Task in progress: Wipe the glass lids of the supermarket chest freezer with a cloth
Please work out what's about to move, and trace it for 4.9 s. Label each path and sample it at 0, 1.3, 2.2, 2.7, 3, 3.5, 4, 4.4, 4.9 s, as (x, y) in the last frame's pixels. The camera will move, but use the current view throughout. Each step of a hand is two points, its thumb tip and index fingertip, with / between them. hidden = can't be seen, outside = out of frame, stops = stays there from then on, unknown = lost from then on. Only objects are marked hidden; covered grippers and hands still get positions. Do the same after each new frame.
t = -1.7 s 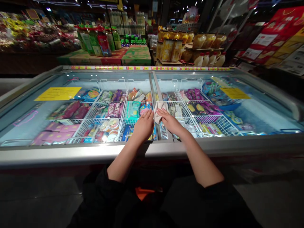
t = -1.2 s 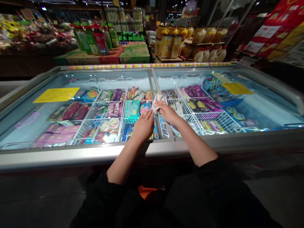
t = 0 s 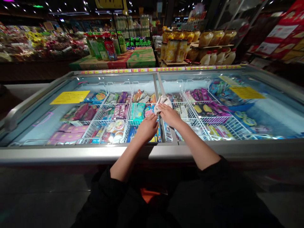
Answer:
white cloth: (162, 104) (161, 100) (163, 102) (163, 101) (162, 97) (163, 98) (162, 96) stops
left hand: (157, 122)/(160, 116) (154, 105)/(154, 98) (155, 105)/(154, 98) (155, 105)/(154, 98) (154, 106)/(154, 98) (155, 105)/(154, 98) (155, 105)/(154, 98) (155, 105)/(154, 98) (153, 101)/(153, 95)
right hand: (161, 112)/(156, 106) (163, 105)/(157, 99) (164, 106)/(157, 100) (162, 102)/(157, 98) (159, 100)/(157, 95) (163, 100)/(157, 96) (161, 98)/(156, 94) stops

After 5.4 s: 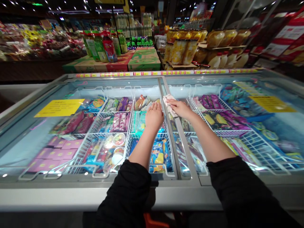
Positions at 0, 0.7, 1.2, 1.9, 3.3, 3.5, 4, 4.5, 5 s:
white cloth: (170, 104) (163, 101) (166, 99) (167, 103) (165, 91) (166, 94) (165, 92) (165, 90) (164, 86)
left hand: (160, 111)/(159, 103) (161, 111)/(158, 103) (161, 111)/(158, 103) (160, 106)/(159, 100) (160, 102)/(158, 97) (160, 102)/(158, 97) (161, 96)/(160, 91) stops
right hand: (170, 106)/(164, 102) (163, 102)/(157, 99) (167, 100)/(161, 96) (165, 103)/(161, 97) (163, 92)/(160, 88) (164, 96)/(160, 92) (163, 95)/(160, 91) (163, 92)/(160, 87) (162, 88)/(159, 85)

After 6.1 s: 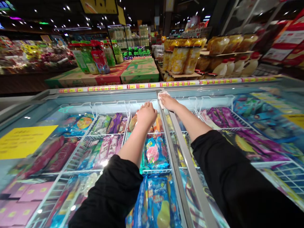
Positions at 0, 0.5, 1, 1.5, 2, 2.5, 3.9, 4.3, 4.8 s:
white cloth: (163, 98) (163, 98) (162, 94) (161, 92) (165, 105) (171, 130) outside outside outside
left hand: (153, 109)/(152, 104) (156, 108)/(152, 104) (155, 108)/(152, 104) (155, 109)/(152, 104) (155, 108)/(153, 106) (155, 123)/(157, 119) outside/(179, 202) outside/(179, 204) outside/(181, 206)
right hand: (160, 99)/(157, 96) (159, 98)/(158, 96) (157, 95)/(156, 92) (157, 92)/(158, 88) (162, 106)/(158, 101) (168, 133)/(162, 122) outside/(180, 215) outside/(180, 216) outside/(182, 221)

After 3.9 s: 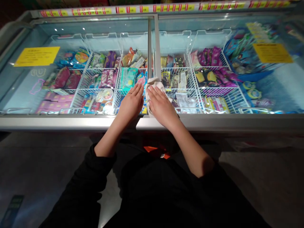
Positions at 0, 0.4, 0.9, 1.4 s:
right hand: (151, 103)/(144, 86) (150, 103)/(144, 87) (151, 104)/(144, 86) (155, 108)/(145, 93)

